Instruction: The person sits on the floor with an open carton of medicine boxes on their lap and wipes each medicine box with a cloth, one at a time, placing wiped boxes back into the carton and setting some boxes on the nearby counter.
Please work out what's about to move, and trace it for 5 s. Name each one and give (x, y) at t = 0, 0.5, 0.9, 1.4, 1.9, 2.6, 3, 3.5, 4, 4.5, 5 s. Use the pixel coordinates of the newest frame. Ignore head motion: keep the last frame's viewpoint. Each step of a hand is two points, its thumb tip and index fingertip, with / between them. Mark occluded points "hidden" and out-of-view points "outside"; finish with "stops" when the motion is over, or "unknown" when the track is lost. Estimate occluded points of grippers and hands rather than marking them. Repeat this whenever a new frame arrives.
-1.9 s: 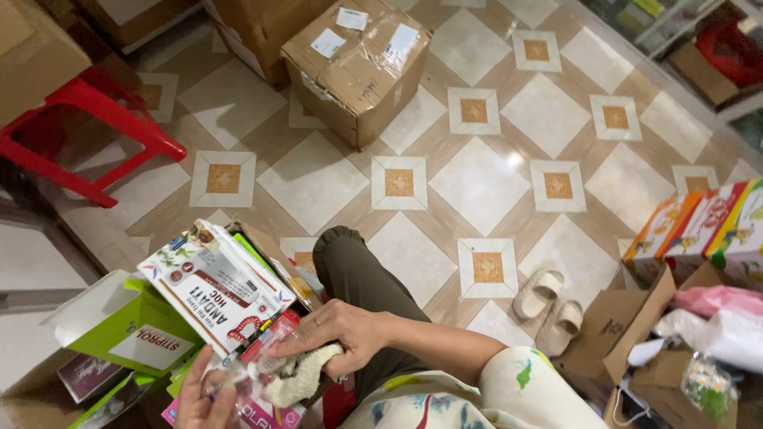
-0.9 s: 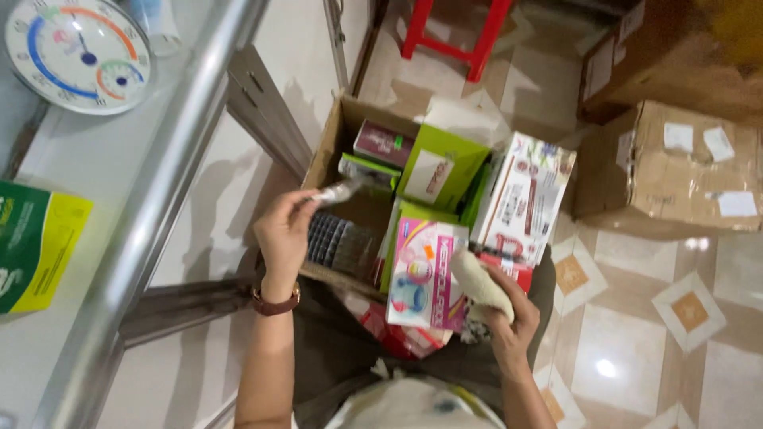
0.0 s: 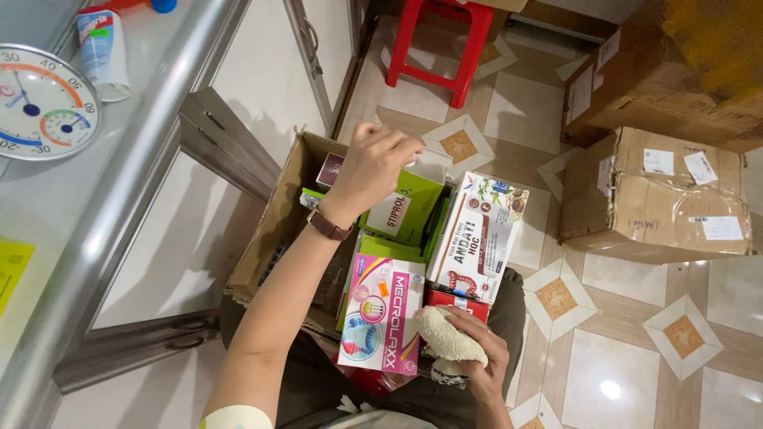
cream wiping cloth: (449, 341) (450, 340) (451, 343) (448, 345) (438, 340) (447, 335) (456, 292) (465, 298) (478, 305) (471, 309) (372, 323)
small tube in clear wrapper: (420, 158) (393, 218) hidden hidden hidden hidden hidden hidden hidden hidden hidden
green Stiprol 3g box: (403, 207) (405, 223) (392, 230) (397, 220) (396, 212) (398, 204) stops
left hand: (412, 155)/(417, 149) (397, 206)/(399, 196) (369, 238)/(376, 223) (376, 224)/(383, 217) (388, 215)/(388, 212) (402, 247)/(402, 219) outside outside (365, 248)/(361, 246) (347, 256)/(339, 250) (376, 305)/(378, 288)
right hand: (463, 362)/(451, 321) (462, 362)/(451, 321) (464, 362)/(453, 323) (463, 364)/(451, 323) (450, 356)/(442, 319) (456, 352)/(447, 313) (475, 308)/(469, 272) (485, 307)/(470, 261) (496, 308)/(492, 268) (489, 313)/(495, 272) (372, 350)/(386, 317)

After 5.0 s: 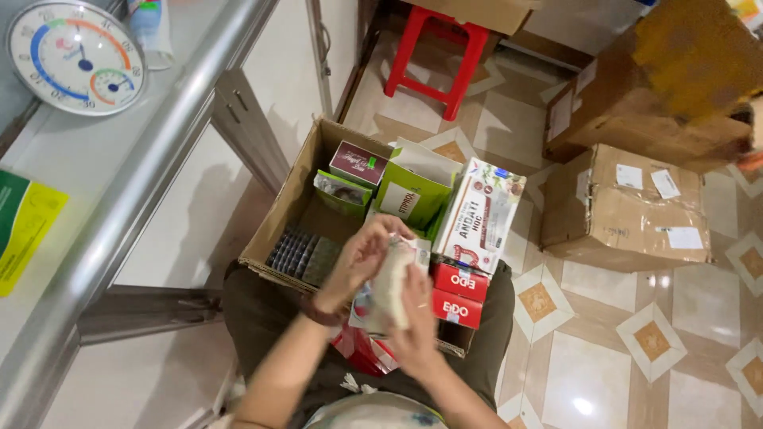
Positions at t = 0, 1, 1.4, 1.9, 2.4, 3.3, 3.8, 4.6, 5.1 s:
cream wiping cloth: (391, 287) (459, 258) (440, 267) (427, 253) (437, 293) (478, 274) (421, 300) stops
small tube in clear wrapper: (402, 248) (399, 272) (413, 245) (416, 244) (420, 242) (364, 206) (395, 174) (501, 225) (504, 284)
green Stiprol 3g box: (414, 191) (414, 191) (414, 191) (414, 191) (414, 191) (414, 191) (414, 191) (412, 202) (379, 240)
left hand: (400, 263)/(403, 248) (397, 245)/(411, 209) (412, 247)/(402, 208) (419, 252)/(428, 240) (403, 239)/(430, 225) (353, 204)/(356, 181) (377, 162)/(371, 142) (395, 199)/(400, 174) (347, 269)/(347, 271)
right hand: (388, 314)/(404, 281) (492, 252)/(481, 235) (435, 286)/(450, 254) (415, 284)/(423, 251) (431, 328)/(436, 300) (479, 283)/(489, 269) (429, 289)/(438, 245) (512, 249)/(515, 235) (497, 300)/(506, 300)

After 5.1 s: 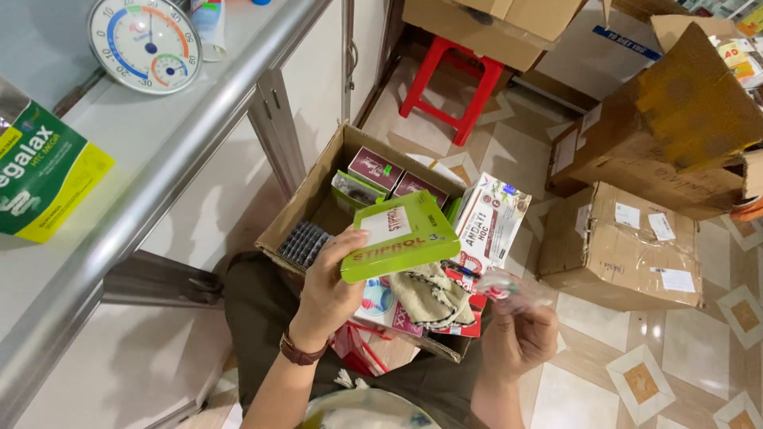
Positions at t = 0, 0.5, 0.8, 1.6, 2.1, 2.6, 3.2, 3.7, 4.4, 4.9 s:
small tube in clear wrapper: (513, 290) (419, 300) (413, 279) (415, 260) (429, 264) (430, 263) (431, 261) (438, 254) (447, 245) hidden
green Stiprol 3g box: (399, 235) (403, 250) (399, 247) (397, 239) (417, 243) (430, 256) (437, 250) (440, 243) (463, 267) (465, 282)
left hand: (365, 261)/(369, 256) (368, 278)/(378, 268) (361, 277)/(372, 265) (368, 274)/(384, 254) (381, 268)/(400, 250) (412, 287)/(420, 275) (396, 282)/(424, 266) (411, 273)/(414, 265) (436, 286)/(433, 224) (444, 301)/(437, 253)
right hand: (505, 304)/(514, 305) (448, 288)/(462, 288) (441, 283)/(452, 281) (445, 267)/(428, 240) (452, 268)/(453, 236) (460, 262)/(461, 265) (461, 266)/(467, 260) (465, 261)/(446, 244) (478, 284)/(532, 234) (474, 313)/(532, 280)

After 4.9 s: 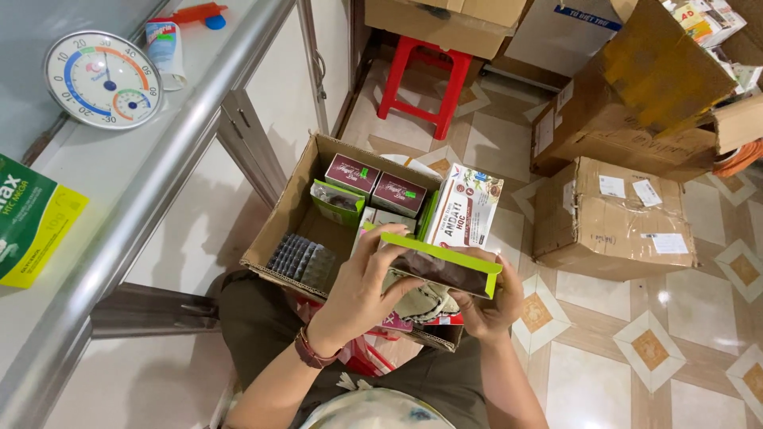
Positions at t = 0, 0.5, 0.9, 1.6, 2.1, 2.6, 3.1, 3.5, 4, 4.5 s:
green Stiprol 3g box: (439, 266) (433, 265) (427, 252) (412, 236) (490, 207) (528, 209) (544, 229) (497, 249) (469, 290) (445, 293)
green Stiprol 9g box: (336, 203) (336, 203) (336, 203) (336, 203) (336, 203) (345, 202) (315, 173) (322, 184) (362, 235) (352, 250)
left hand: (421, 286)/(406, 240) (417, 281)/(405, 252) (411, 255)/(397, 197) (397, 239)/(398, 235) (316, 161)/(319, 149) (325, 196)/(328, 189) (297, 172)/(293, 166) (264, 176)/(265, 171) (294, 224)/(296, 206) (303, 245)/(308, 231)
right hand: (453, 295)/(502, 255) (449, 292)/(496, 257) (444, 250)/(475, 208) (416, 252)/(453, 209) (516, 214)/(539, 191) (553, 226)/(576, 203) (577, 251)/(575, 230) (541, 252)/(535, 228) (509, 277)/(497, 256) (485, 284)/(476, 262)

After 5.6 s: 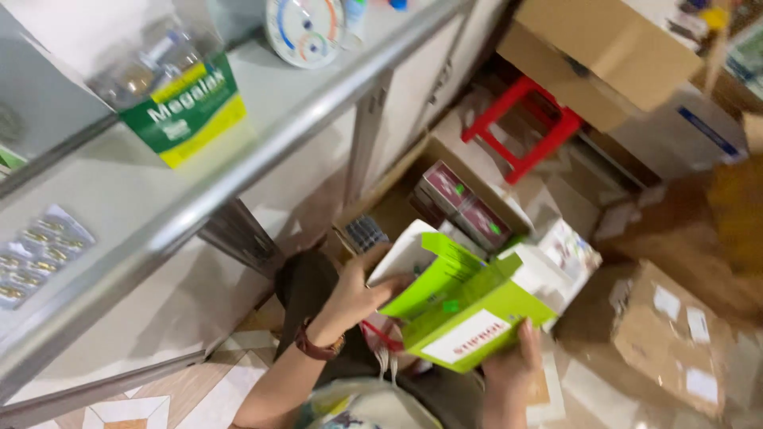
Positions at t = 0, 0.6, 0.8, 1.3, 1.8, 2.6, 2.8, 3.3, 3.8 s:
green Stiprol 3g box: (479, 319) (493, 226) (471, 225) (433, 248) (392, 252) (362, 207) (388, 202) (392, 195) (399, 194)
green Stiprol 9g box: (432, 272) (449, 125) (416, 137) (351, 193) (369, 156) (319, 188) (340, 177) (349, 176) (359, 170)
green and yellow Megalax box: (176, 98) (176, 98) (176, 98) (176, 98) (176, 98) (176, 98) (221, 68) (39, 8) outside
left hand: (405, 277)/(403, 253) (445, 134)/(424, 119) (417, 144)/(402, 132) (338, 183)/(332, 172) (347, 194)/(356, 180) (185, 121)/(69, 81) (227, 94)/(114, 29) outside outside
right hand: (526, 325)/(517, 295) (543, 221)/(523, 209) (529, 209)/(513, 200) (478, 240)/(479, 216) (428, 227)/(437, 213) (392, 174)/(395, 168) (410, 174)/(408, 167) (419, 164)/(418, 156) (430, 166)/(426, 160)

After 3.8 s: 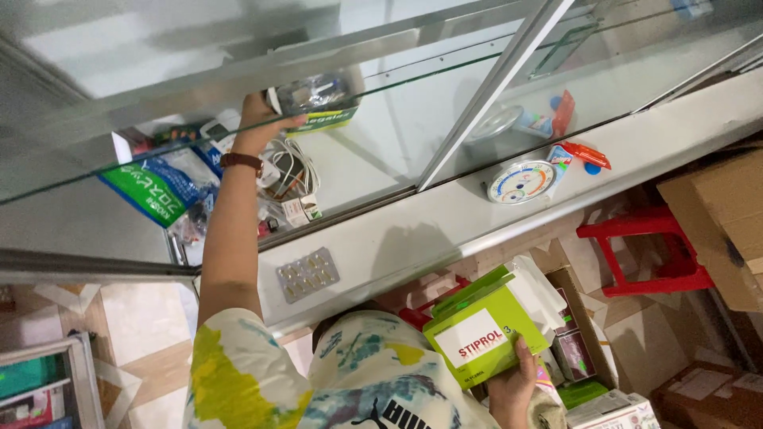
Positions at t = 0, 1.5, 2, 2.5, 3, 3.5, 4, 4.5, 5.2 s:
cream wiping cloth: (546, 409) (546, 409) (546, 409) outside outside outside outside outside outside
green Stiprol 3g box: (489, 331) (430, 211) (439, 195) (442, 203) stops
green Stiprol 9g box: (471, 291) (433, 254) (456, 230) (458, 236) stops
green and yellow Megalax box: (315, 100) (272, 92) stops
pink Mecrolaxx box: (550, 415) (550, 415) (550, 415) (550, 415) (550, 414) (550, 411) (539, 407) (577, 386) (568, 395)
left hand: (308, 120)/(297, 95) (421, 277)/(436, 226) (418, 241)/(445, 221) (488, 330)/(503, 319) (497, 397)/(508, 376) (499, 395)/(514, 368) (502, 398)/(493, 368) (519, 374)/(514, 350) (490, 362)/(498, 339)
right hand: (522, 342)/(523, 326) (453, 254)/(466, 244) (441, 301)/(435, 286) (507, 415)/(533, 409) outside outside outside outside outside/(561, 423)

